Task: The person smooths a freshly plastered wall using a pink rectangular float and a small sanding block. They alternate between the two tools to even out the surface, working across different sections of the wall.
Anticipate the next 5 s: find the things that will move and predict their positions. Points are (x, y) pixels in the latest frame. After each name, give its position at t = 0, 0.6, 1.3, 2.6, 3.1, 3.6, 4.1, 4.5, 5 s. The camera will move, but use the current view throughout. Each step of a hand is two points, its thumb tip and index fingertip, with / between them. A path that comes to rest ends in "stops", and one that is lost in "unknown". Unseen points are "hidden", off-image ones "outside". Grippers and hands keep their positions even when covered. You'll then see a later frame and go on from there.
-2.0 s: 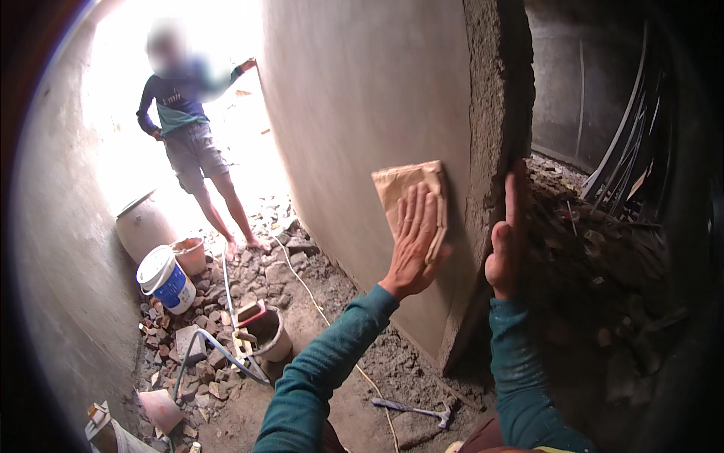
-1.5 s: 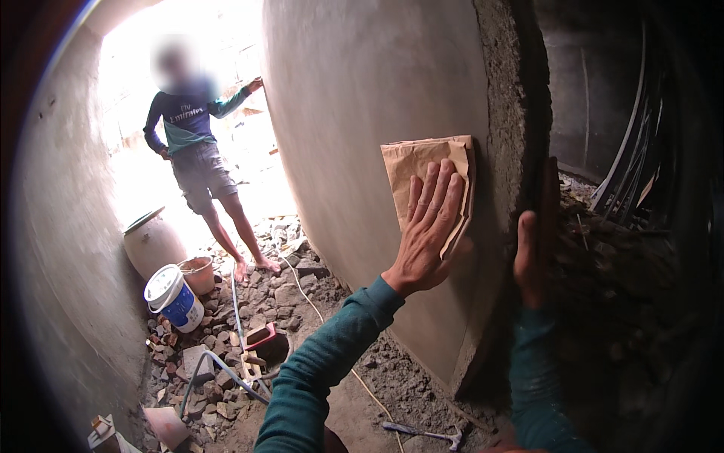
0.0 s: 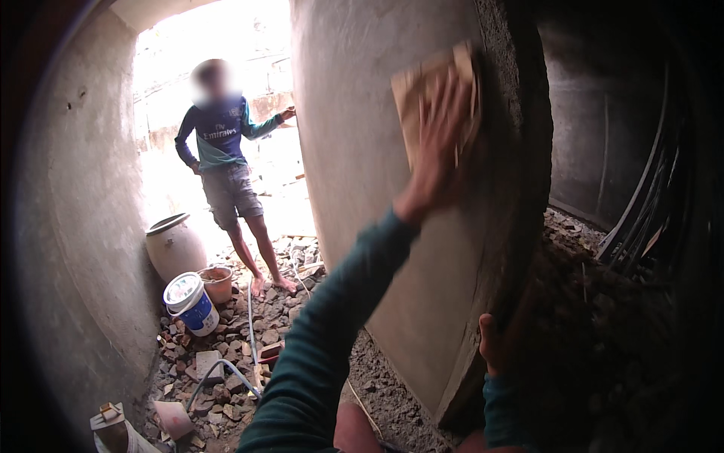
folded brown paper sanding pad: (438, 104) (406, 149) (408, 132) (348, 65) (347, 69) (333, 59) (348, 99) (339, 96) (362, 67)
left hand: (471, 135)/(469, 86) (438, 162)/(423, 119) (449, 157)/(428, 109) (383, 56)/(354, 49) (378, 59)/(351, 53) (359, 48)/(339, 44) (380, 94)/(355, 85) (366, 82)/(346, 81) (400, 59)/(367, 50)

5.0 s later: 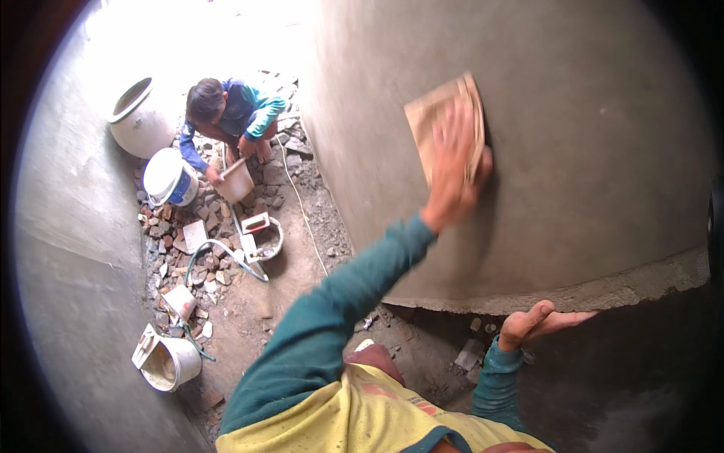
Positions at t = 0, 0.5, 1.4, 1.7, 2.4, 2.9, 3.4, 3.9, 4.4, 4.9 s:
folded brown paper sanding pad: (448, 126) (449, 130) (492, 8) (481, 18) (492, 2) (494, 102) (470, 15) outside outside (568, 108)
left hand: (487, 157)/(468, 109) (485, 161)/(469, 113) (526, 57)/(529, 4) (523, 67)/(503, 16) (539, 52)/outside (521, 158)/(525, 99) (507, 53)/outside outside outside (572, 171)/(606, 119)
right hand: (550, 304)/(601, 303) (533, 282)/(585, 291) (519, 272)/(568, 281) (522, 276)/(573, 284) (518, 279)/(571, 289) (521, 283)/(571, 290) (519, 289)/(570, 295) (516, 288)/(566, 295) (521, 296)/(573, 304) (513, 288)/(559, 284)

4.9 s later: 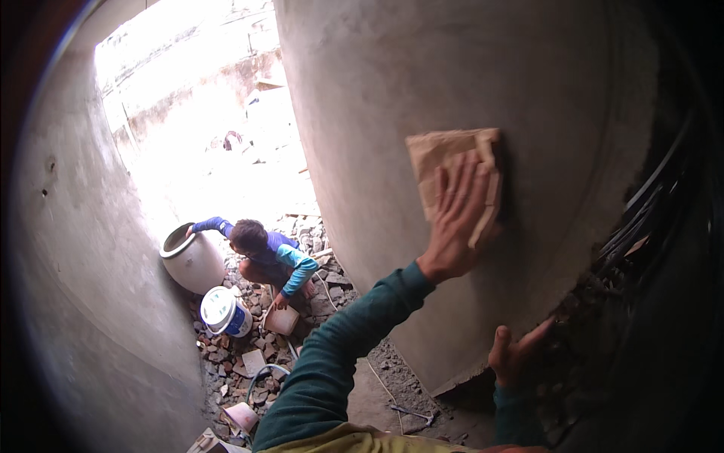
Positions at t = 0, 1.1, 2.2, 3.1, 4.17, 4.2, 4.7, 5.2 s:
folded brown paper sanding pad: (456, 179) outside (454, 267) (468, 259) (468, 320) (473, 299) (429, 278) (451, 300)
left hand: (491, 219)/(483, 164) (509, 32)/outside (484, 285)/(475, 248) (515, 276)/(485, 228) (510, 341)/(489, 298) (513, 329)/(491, 282) (462, 281)/(432, 253) (482, 309)/(456, 281)
right hand: (499, 332)/(551, 310) (462, 326)/(505, 296) (478, 326)/(520, 296) (564, 284)/(591, 219) (571, 308)/(593, 232) (571, 309)/(593, 232) (573, 295)/(598, 225) (579, 299)/(606, 225)

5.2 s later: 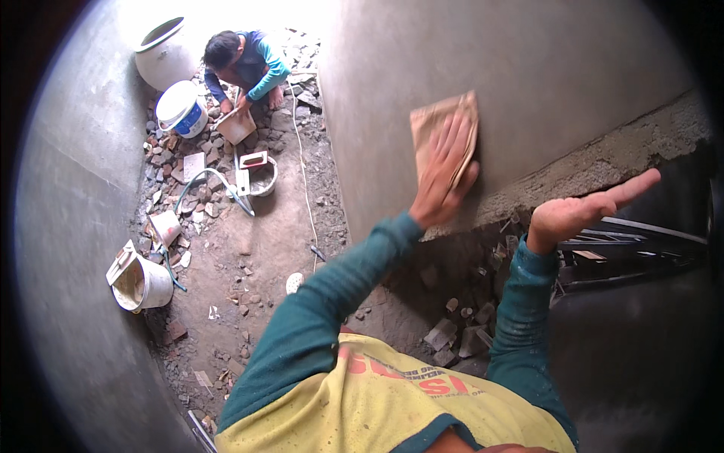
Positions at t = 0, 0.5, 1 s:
folded brown paper sanding pad: (446, 137) (427, 99) (442, 70)
left hand: (475, 167)/(462, 121) (464, 132)/(450, 87) (472, 88)/(459, 50)

